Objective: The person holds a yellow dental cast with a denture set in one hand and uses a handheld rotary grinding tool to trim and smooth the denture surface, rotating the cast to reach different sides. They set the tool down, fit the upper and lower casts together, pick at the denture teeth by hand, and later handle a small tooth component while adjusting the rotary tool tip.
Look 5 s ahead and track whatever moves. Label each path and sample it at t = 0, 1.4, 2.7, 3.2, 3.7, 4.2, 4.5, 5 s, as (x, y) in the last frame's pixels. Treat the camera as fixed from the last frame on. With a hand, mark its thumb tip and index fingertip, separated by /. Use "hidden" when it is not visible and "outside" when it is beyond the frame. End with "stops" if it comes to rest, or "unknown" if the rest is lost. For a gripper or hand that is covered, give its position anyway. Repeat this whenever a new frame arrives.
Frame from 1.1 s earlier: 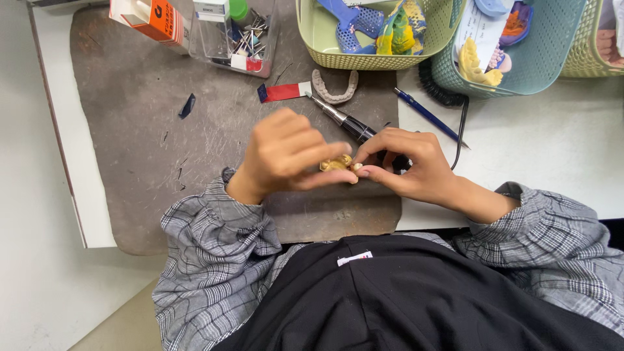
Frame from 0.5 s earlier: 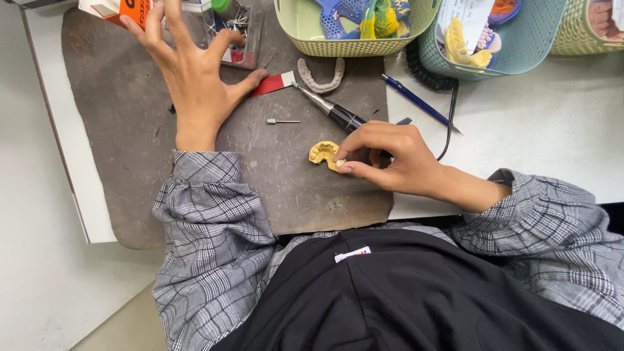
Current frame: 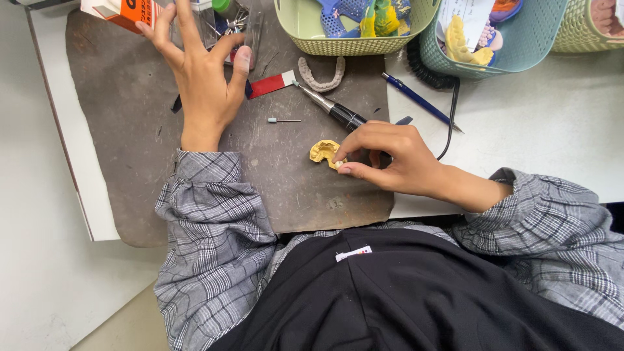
small ivory tooth crown: (339, 165) (337, 171) (330, 149) (332, 146) (335, 134) (371, 103) (371, 101) (393, 102)
thin metal dental bur: hidden hidden hidden hidden hidden (346, 79) (358, 93) (365, 106)
left hand: (250, 50)/(243, 46) (246, 60)/(229, 55) unknown
right hand: (342, 170)/(340, 159) (341, 176)/(338, 165) (335, 154)/(333, 144) (334, 152)/(332, 143) (336, 138)/(334, 128) (373, 106)/(372, 91) (379, 107)/(380, 94) (399, 105)/(396, 92)

